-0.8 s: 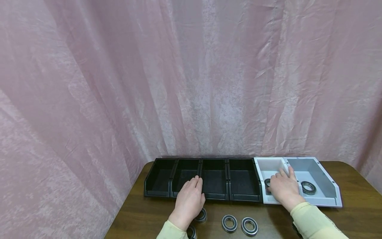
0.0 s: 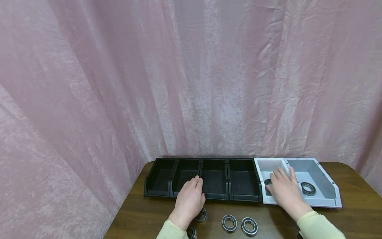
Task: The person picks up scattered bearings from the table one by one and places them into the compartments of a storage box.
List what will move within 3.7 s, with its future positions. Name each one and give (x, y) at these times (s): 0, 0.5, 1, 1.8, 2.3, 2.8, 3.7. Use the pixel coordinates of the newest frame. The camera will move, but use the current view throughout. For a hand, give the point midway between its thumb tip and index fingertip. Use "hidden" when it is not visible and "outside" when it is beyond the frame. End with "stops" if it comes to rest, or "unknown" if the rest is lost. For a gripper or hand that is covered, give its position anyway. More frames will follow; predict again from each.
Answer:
right hand: (266, 180) (266, 181) (265, 188) (257, 203) (251, 212) (246, 221) (245, 229)

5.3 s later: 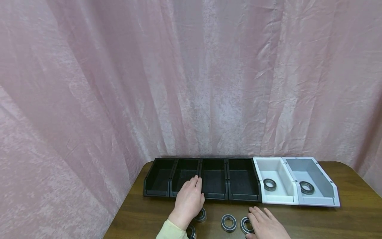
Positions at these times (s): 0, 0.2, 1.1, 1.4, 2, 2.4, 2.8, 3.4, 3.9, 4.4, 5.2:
metal ball bearing: (249, 226) (249, 226) (249, 229) (249, 230) (251, 227) (251, 223) (252, 219) (252, 208) (251, 199) (249, 191) (247, 183)

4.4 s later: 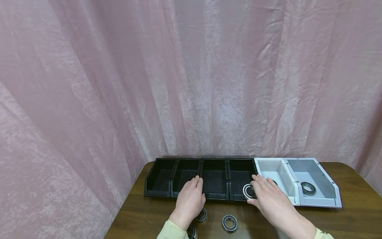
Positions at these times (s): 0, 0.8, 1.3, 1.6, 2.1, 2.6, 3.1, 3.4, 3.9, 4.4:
metal ball bearing: (250, 192) (248, 184) (246, 179) (246, 178) (245, 175) (242, 175) stops
right hand: (247, 192) (245, 184) (244, 180) unknown

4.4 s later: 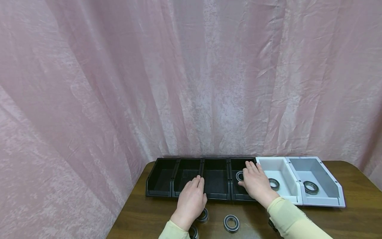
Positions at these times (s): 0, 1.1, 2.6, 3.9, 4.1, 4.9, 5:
right hand: (240, 177) (241, 180) (238, 179) (238, 183) (238, 184) (237, 194) (237, 196)

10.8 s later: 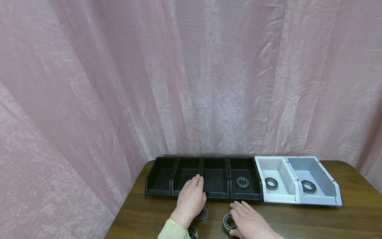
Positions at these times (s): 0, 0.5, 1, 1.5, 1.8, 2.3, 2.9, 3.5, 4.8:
metal ball bearing: (230, 222) (231, 221) (231, 219) (231, 215) (231, 212) (230, 206) (228, 198) (227, 192) (225, 181)
right hand: (227, 222) (228, 222) (228, 220) (228, 217) (228, 214) (227, 207) (226, 199) (225, 192) (223, 182)

